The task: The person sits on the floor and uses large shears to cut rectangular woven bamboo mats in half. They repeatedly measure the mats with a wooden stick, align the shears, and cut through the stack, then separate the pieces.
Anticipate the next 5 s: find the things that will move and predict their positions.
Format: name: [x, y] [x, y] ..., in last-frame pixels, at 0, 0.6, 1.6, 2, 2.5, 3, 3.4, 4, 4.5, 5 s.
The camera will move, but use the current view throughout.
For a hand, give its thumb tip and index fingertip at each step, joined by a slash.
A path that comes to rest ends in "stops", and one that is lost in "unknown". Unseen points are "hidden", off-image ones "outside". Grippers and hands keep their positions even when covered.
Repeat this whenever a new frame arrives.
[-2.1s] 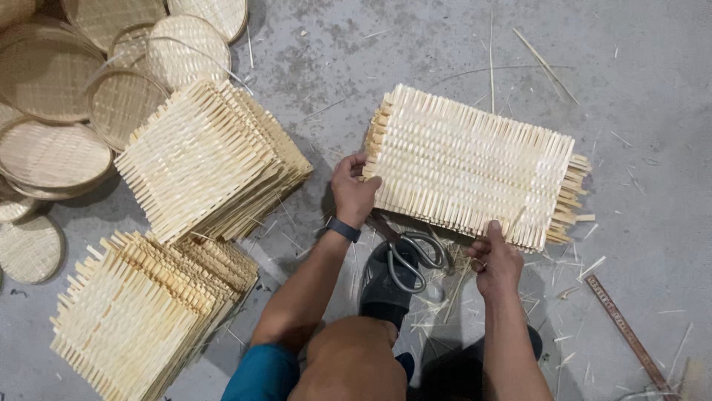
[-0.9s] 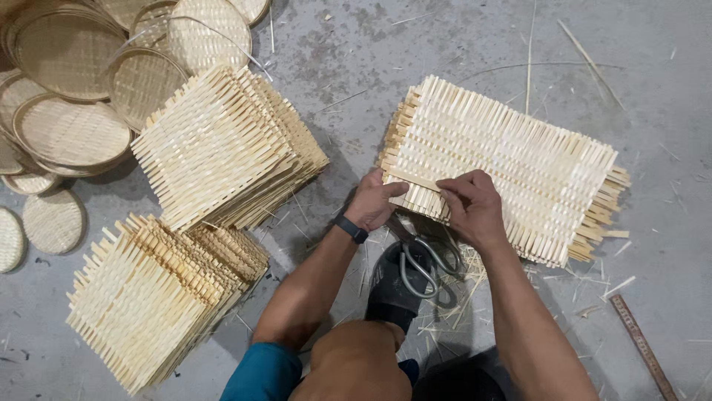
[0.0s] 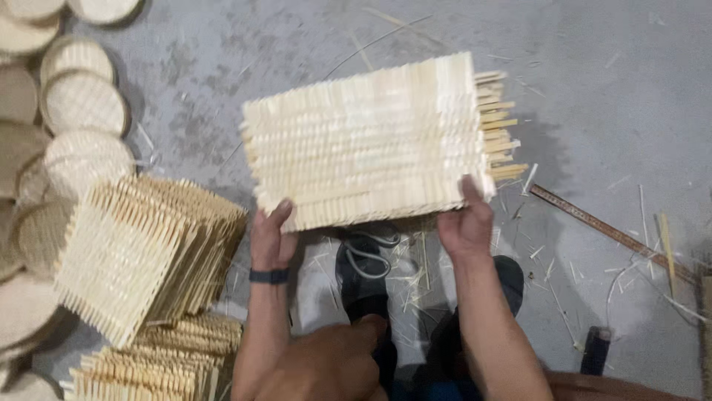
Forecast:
large metal shears: [369, 248] [369, 248] [413, 286] [384, 246] [378, 246] [383, 255] [376, 244] [378, 230] [387, 223] [378, 215]
thin wooden measuring stick: [317, 200] [318, 214] [318, 197] [318, 196] [321, 195] [319, 195] [318, 196] [311, 182] [324, 175] [320, 180]
woven bamboo mat bundle: [367, 143] [356, 146] [351, 156] [348, 152] [349, 153] [347, 154] [345, 154] [359, 137] [360, 142] [359, 144]
left hand: [290, 203]/[283, 186] [283, 222]/[271, 204] [282, 203]/[279, 191] [279, 204]/[276, 194] [279, 204]/[278, 192] [279, 204]/[277, 192] [279, 206]/[276, 194] [323, 205]/[330, 192] [340, 179]/[338, 186] [335, 181]/[329, 189]
right hand: [462, 182]/[451, 169] [448, 178]/[451, 166] [405, 307]/[407, 295] [371, 256]/[373, 266] [366, 255]/[363, 269] [370, 265]/[371, 275] [362, 253]/[369, 270] [374, 258]/[377, 264] [371, 232]/[369, 240] [368, 228]/[365, 233]

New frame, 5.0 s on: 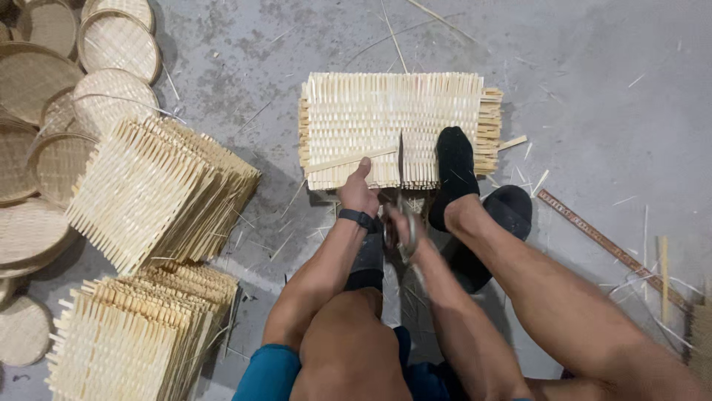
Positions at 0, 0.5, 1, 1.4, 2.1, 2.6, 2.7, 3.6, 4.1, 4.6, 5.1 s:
large metal shears: [400, 203] [397, 197] [395, 185] [408, 191] [397, 187] [403, 172] [400, 174] [413, 143] [375, 185] [371, 196] [368, 206]
thin wooden measuring stick: [352, 159] [349, 165] [352, 160] [342, 167] hidden hidden hidden hidden [349, 119] [363, 128] [373, 135]
woven bamboo mat bundle: [394, 130] [394, 134] [398, 127] [410, 130] [407, 131] [408, 128] [407, 128] [420, 124] [358, 86] [428, 242] [482, 160]
left hand: [366, 161]/[358, 171] [363, 166]/[358, 162] [367, 167]/[371, 166] [384, 180]/[395, 142] [382, 175]/[391, 150] [385, 173]/[393, 148] [385, 174]/[393, 148] [397, 170]/[400, 142] [346, 124]/[353, 104] [372, 316]/[419, 322] [379, 140]/[361, 132]
right hand: [390, 210]/[386, 217] [387, 208]/[386, 223] [385, 201]/[387, 209] [397, 199]/[397, 215] [391, 202]/[392, 206] [395, 179]/[387, 191] [389, 183]/[388, 191] [405, 152]/[392, 148] [359, 206]/[390, 198] [527, 179]/[452, 175] [479, 205]/[474, 189]

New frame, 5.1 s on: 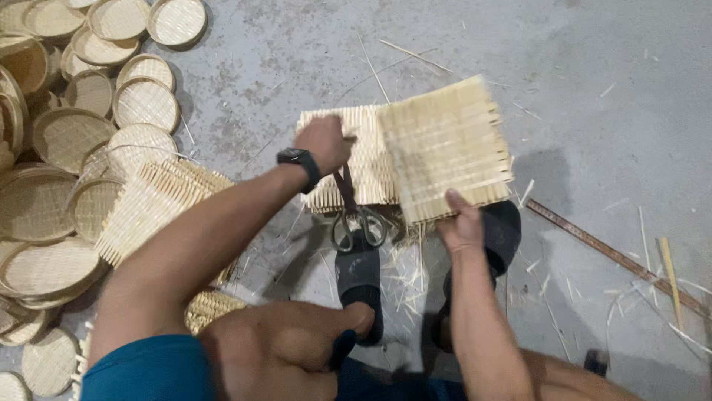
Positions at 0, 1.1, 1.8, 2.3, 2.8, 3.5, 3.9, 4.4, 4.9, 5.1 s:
large metal shears: [354, 217] [354, 217] [354, 217] [354, 217] [354, 217] [422, 229] [400, 222] [363, 210] stops
thin wooden measuring stick: [347, 138] [349, 172] [336, 135] [317, 164] [379, 194] [467, 235] [444, 225] [453, 197] [453, 176] [453, 178]
woven bamboo mat bundle: [445, 150] [414, 126] [601, 98] [579, 137] stops
woven bamboo mat bundle: hidden hidden [379, 131] [379, 131] [379, 131] [392, 138] [418, 144] [422, 136] [410, 140] [407, 139]
left hand: [351, 141]/[336, 136] [380, 135]/[369, 139] [365, 151]/[364, 151] [292, 105]/[320, 127] [339, 142]/[321, 131] [328, 173]/[314, 167] [349, 180]/[341, 163] [325, 167]/[319, 164] [330, 174]/[320, 169] [326, 172]/[317, 167]
right hand: [451, 193]/[448, 181] [427, 173]/[412, 181] [607, 145]/[605, 141] [611, 124]/[634, 120] [370, 200]/[380, 200] [451, 249]/[451, 226] [462, 180]/[443, 187] [437, 181]/[444, 183] [429, 176]/[439, 180] [428, 176]/[440, 178]

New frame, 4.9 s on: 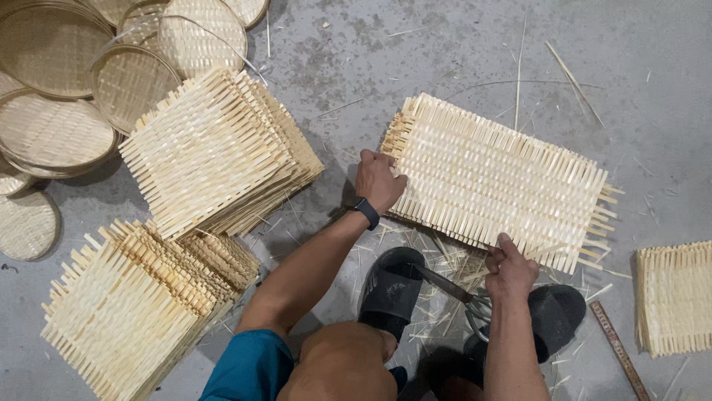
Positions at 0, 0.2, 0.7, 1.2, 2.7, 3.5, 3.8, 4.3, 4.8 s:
large metal shears: [467, 301] [467, 301] [467, 301] [467, 301] [467, 301] [467, 301] [482, 293] [488, 310] [477, 326]
thin wooden measuring stick: [528, 253] [526, 255] [495, 292] [544, 292] [515, 242] [415, 176] [424, 183] [431, 170] [428, 171]
woven bamboo mat bundle: [501, 184] [499, 183] [509, 192] [552, 202] [488, 173] [485, 175] [479, 172] stops
left hand: [401, 178]/[390, 165] [399, 177]/[392, 165] [433, 209]/[428, 184] [423, 196]/[415, 178] [413, 183]/[407, 159] [409, 174]/[406, 163] [406, 168]/[403, 156] [406, 159]/[408, 152] [402, 160]/[407, 153]
right hand: [502, 237]/[508, 245] [501, 238]/[510, 243] [505, 248]/[505, 254] [548, 262]/[548, 263] [514, 250]/[512, 246] [423, 183]/[423, 174] [443, 280]/[455, 271] [467, 311]/[477, 289] [446, 305]/[427, 300]

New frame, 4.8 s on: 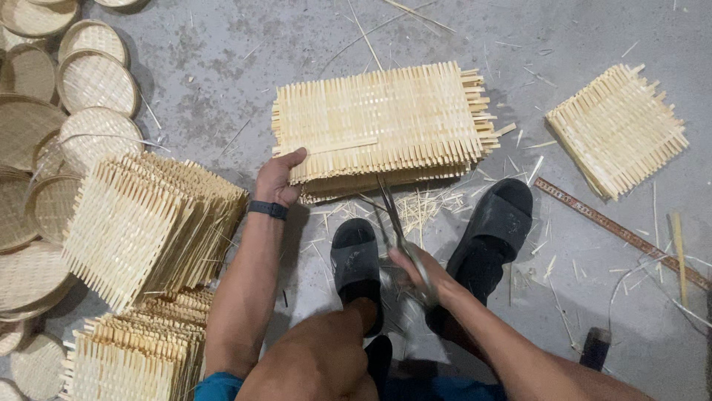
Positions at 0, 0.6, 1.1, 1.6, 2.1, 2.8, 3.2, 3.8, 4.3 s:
large metal shears: [403, 247] [387, 210] [383, 213] [382, 218] [381, 208] [378, 184] [381, 188] [379, 164] [376, 148]
thin wooden measuring stick: [332, 147] [330, 152] [330, 149] [324, 160] [324, 159] [321, 161] [324, 162] [328, 161] [324, 156]
woven bamboo mat bundle: [376, 123] [371, 123] [366, 133] [366, 138] [373, 126] [373, 127] [377, 127] stops
left hand: [302, 150]/[307, 142] [302, 154]/[303, 145] [286, 154]/[298, 149] [345, 161]/[345, 163] [346, 163]/[339, 159] [344, 165]/[341, 161] [344, 162]/[341, 157] [347, 163]/[346, 158] [343, 157]/[339, 152]
right hand: [393, 248]/[393, 256] [377, 213]/[377, 234] [374, 225]/[378, 237] [373, 219]/[376, 231] [372, 219]/[372, 230] [367, 195]/[366, 208] [370, 201]/[372, 200] [367, 186]/[371, 187] [363, 168]/[370, 173]

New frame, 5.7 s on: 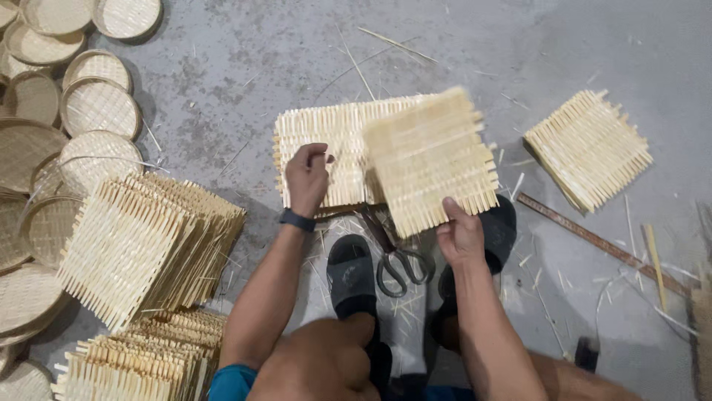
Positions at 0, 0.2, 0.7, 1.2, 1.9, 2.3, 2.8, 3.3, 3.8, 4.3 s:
large metal shears: [397, 256] [397, 256] [397, 256] [397, 256] [397, 256] [397, 256] [398, 252] [424, 277] stops
thin wooden measuring stick: [328, 159] [334, 142] [351, 141] [359, 176] [248, 181] [401, 196] [412, 229] [446, 247] [470, 224] [458, 217]
woven bamboo mat bundle: [431, 163] [418, 140] [406, 140] [557, 109] [592, 133] [594, 141] stops
woven bamboo mat: hidden hidden hidden [367, 138] [367, 138] [367, 138] [375, 149] [361, 143] [400, 147] [381, 148]
left hand: [320, 149]/[325, 141] [353, 135]/[339, 144] [376, 149]/[367, 149] [365, 164]/[370, 168] [270, 201]/[274, 203] [388, 201]/[391, 200] [310, 188]/[293, 185] [315, 183]/[305, 174] [333, 189]/[326, 191] [321, 187]/[308, 183]
right hand: [445, 202]/[449, 186] [429, 177]/[433, 168] [418, 182]/[414, 194] [550, 175]/[556, 163] [599, 164]/[606, 166] [438, 193]/[427, 183] [400, 235]/[406, 226] [454, 200]/[437, 210] [465, 196]/[470, 192] [448, 184]/[452, 188]

